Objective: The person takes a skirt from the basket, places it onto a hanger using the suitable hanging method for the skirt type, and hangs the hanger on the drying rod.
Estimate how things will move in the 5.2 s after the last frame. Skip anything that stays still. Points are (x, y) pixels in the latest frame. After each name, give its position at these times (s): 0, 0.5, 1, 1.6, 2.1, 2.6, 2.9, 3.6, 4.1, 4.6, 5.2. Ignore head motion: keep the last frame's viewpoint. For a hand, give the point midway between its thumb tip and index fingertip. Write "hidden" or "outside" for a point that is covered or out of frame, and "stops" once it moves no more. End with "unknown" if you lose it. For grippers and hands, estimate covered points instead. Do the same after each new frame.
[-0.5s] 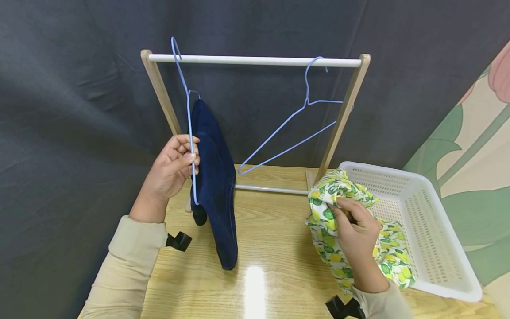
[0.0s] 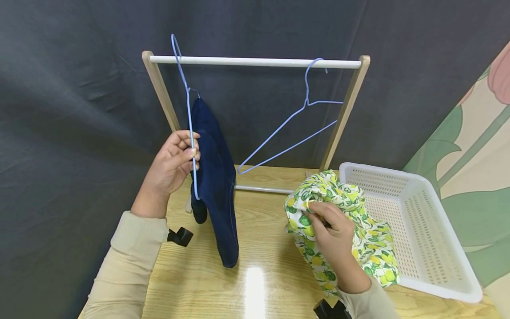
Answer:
lemon-print skirt: (344, 227) (343, 232) (340, 234) (338, 242) (337, 245) (338, 245) (337, 245) (334, 246) (323, 251) stops
left hand: (202, 143) (203, 143) (203, 148) (203, 150) (202, 150) (205, 151) (203, 154) (213, 173) (243, 192) (254, 212) (249, 231)
right hand: (313, 210) (294, 223) (280, 233) (273, 244) (270, 250) (270, 252) (270, 254) (272, 261) (286, 255) (310, 244) (353, 241)

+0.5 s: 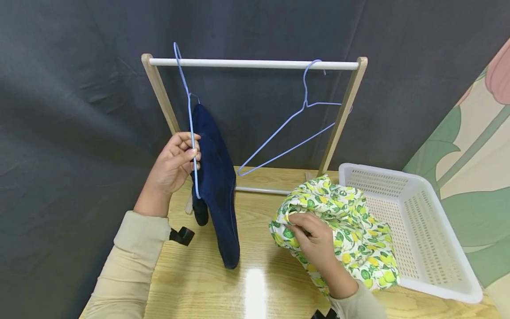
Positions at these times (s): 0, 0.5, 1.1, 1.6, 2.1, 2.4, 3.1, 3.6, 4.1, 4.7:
lemon-print skirt: (341, 232) (338, 235) (338, 242) (336, 245) (337, 246) (337, 246) (334, 247) (322, 252) stops
left hand: (202, 145) (202, 149) (202, 151) (202, 152) (204, 152) (202, 156) (213, 175) (242, 193) (253, 214) (249, 232)
right hand: (293, 224) (280, 234) (272, 245) (269, 251) (270, 254) (270, 256) (272, 263) (286, 256) (310, 245) (353, 242)

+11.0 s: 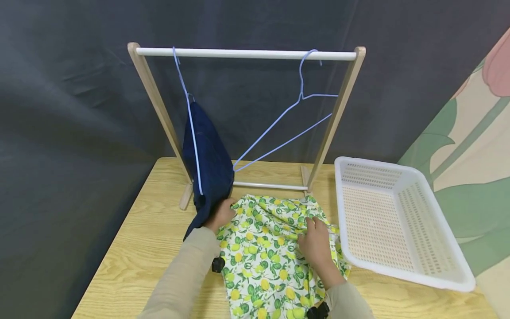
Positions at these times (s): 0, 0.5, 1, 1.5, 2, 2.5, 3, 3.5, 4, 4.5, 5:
left hand: (241, 205) (228, 217) (235, 199) (243, 184) (246, 187) (233, 205) (241, 211) (241, 208) (237, 180) (249, 158) (271, 169)
right hand: (310, 228) (302, 219) (320, 208) (328, 203) (320, 219) (328, 244) (331, 252) (337, 259) (328, 272) (324, 277) (306, 277)

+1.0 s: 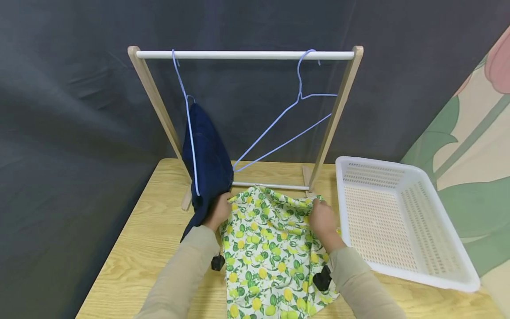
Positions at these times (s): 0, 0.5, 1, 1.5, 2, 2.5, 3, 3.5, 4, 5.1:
empty light blue wire hanger: (294, 118) (294, 118) (294, 118) (294, 118) (294, 118) (294, 118) (294, 118) (289, 120) (293, 124) (286, 127)
left hand: (237, 200) (244, 185) (247, 188) (234, 206) (242, 212) (242, 208) (237, 181) (249, 158) (271, 170) (267, 180)
right hand: (322, 208) (329, 203) (322, 219) (330, 244) (333, 253) (339, 259) (330, 272) (326, 278) (308, 277) (264, 268)

